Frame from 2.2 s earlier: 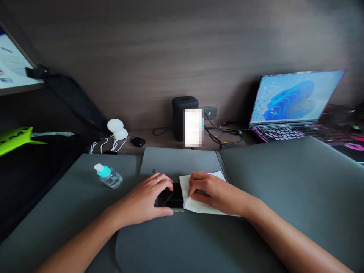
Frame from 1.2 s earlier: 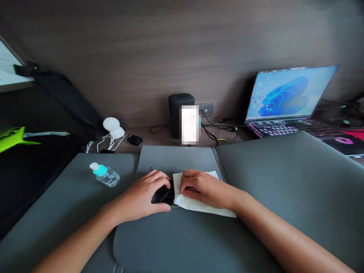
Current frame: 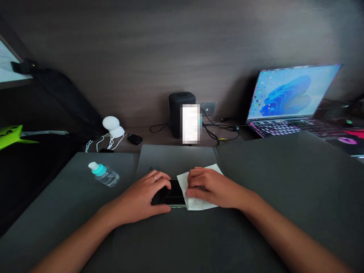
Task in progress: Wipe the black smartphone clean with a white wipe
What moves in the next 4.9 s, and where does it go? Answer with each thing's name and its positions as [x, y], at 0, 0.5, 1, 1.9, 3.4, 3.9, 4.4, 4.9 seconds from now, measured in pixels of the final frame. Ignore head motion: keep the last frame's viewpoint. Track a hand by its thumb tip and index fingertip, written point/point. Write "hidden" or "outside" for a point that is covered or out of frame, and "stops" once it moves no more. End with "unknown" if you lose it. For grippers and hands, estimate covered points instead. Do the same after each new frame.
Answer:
white wipe: [200, 187] [193, 192] [201, 191] [195, 198] [199, 192] [201, 190] [204, 194] [207, 192]
black smartphone: [175, 193] [164, 196] [172, 193] [162, 195] [171, 194] [173, 193] stops
left hand: [166, 206]/[170, 194] [167, 207]/[172, 193] [159, 204]/[164, 191] stops
right hand: [185, 197]/[188, 200] [184, 200]/[181, 198] [184, 198]/[186, 202] [180, 202]/[172, 198] [189, 196]/[181, 198] [197, 198]/[191, 203] [198, 200]/[194, 205] [197, 197]/[197, 205]

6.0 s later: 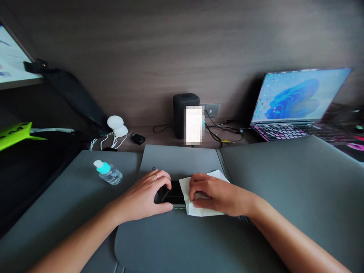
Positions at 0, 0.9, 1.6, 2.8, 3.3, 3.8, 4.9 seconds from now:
black smartphone: [176, 194] [172, 194] [170, 194] [167, 194] [174, 194] [169, 194] [173, 195]
right hand: [198, 202]/[195, 203] [189, 192]/[186, 195] [184, 202]/[184, 201] [185, 202]/[184, 201] [187, 203]/[187, 200] [191, 199]/[184, 196] [191, 196]/[189, 198]

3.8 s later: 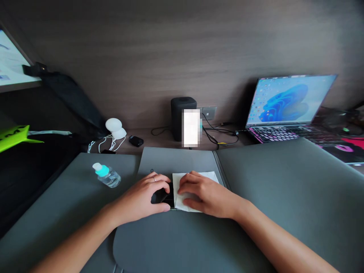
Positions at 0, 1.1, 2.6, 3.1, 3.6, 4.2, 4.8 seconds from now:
white wipe: [197, 192] [201, 195] [198, 186] [212, 192] [209, 195] [204, 190] [207, 194]
black smartphone: [167, 195] [171, 196] [176, 199] [179, 195] [178, 195] [177, 196] [177, 192]
right hand: [189, 199]/[182, 196] [189, 196]/[187, 198] [185, 193]/[185, 198] [194, 199]/[195, 206] [194, 199]/[195, 205] [190, 193]/[189, 198] [203, 210]/[195, 202]

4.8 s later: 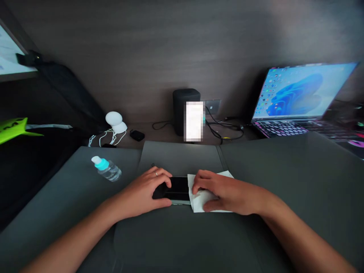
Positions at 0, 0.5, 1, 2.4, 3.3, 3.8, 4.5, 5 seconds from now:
white wipe: [210, 192] [209, 193] [210, 190] [238, 167] stops
black smartphone: [179, 190] [178, 193] [179, 191] [183, 192] [187, 193] stops
clear glass screen protector: hidden hidden hidden hidden [187, 190] [188, 189] [185, 191] [182, 169]
left hand: [167, 200]/[168, 192] [167, 201]/[168, 192] [168, 201]/[168, 192] [163, 201]/[168, 184] [164, 202]/[170, 185] [164, 202]/[170, 185] [164, 201]/[170, 184] [163, 177]/[168, 172]
right hand: [206, 208]/[197, 200] [209, 208]/[198, 202] [204, 201]/[197, 203] [198, 209]/[187, 180] [205, 186]/[202, 182] [197, 188]/[194, 181] [194, 213]/[184, 179] [199, 172]/[194, 173]

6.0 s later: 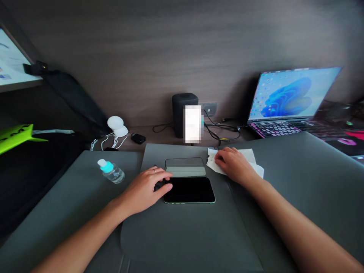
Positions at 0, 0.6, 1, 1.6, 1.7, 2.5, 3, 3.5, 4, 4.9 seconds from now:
white wipe: [234, 164] [194, 189] [191, 190] [188, 180] [188, 187] [183, 193] [180, 189] [186, 181] [186, 190] [194, 200]
black smartphone: [189, 190] [189, 190] [189, 190] [189, 190] [189, 190] [189, 190] [189, 190] [189, 190] [180, 191] [176, 191]
left hand: [170, 183]/[175, 179] [173, 188]/[177, 175] [169, 186]/[181, 181] [175, 190]/[177, 167] [180, 192]/[182, 177] [168, 176]/[176, 174] [173, 179]/[176, 180] [167, 174]/[173, 165] [163, 177]/[172, 176] [167, 179]/[173, 180]
right hand: [218, 159]/[217, 162] [191, 193]/[182, 188] [197, 223]/[181, 184] [198, 176]/[190, 163] [196, 177]/[189, 164] [194, 178]/[185, 184] [196, 183]/[185, 168] [195, 194]/[183, 180] [182, 235]/[174, 183] [193, 203]/[177, 202]

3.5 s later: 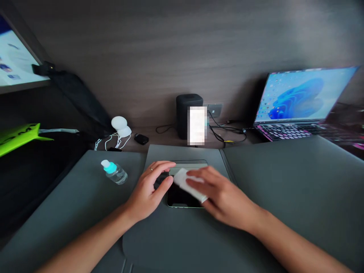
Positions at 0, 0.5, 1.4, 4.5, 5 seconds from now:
white wipe: [191, 185] [190, 194] [197, 205] [220, 223] [204, 205]
black smartphone: [187, 196] [183, 194] [180, 195] hidden [179, 194]
left hand: [171, 176]/[177, 167] [166, 180]/[175, 179] [170, 182]/[176, 182] unknown
right hand: [199, 198]/[187, 183] [185, 242]/[177, 186] [197, 208]/[180, 206] [204, 211]/[194, 205] [198, 206]/[196, 212]

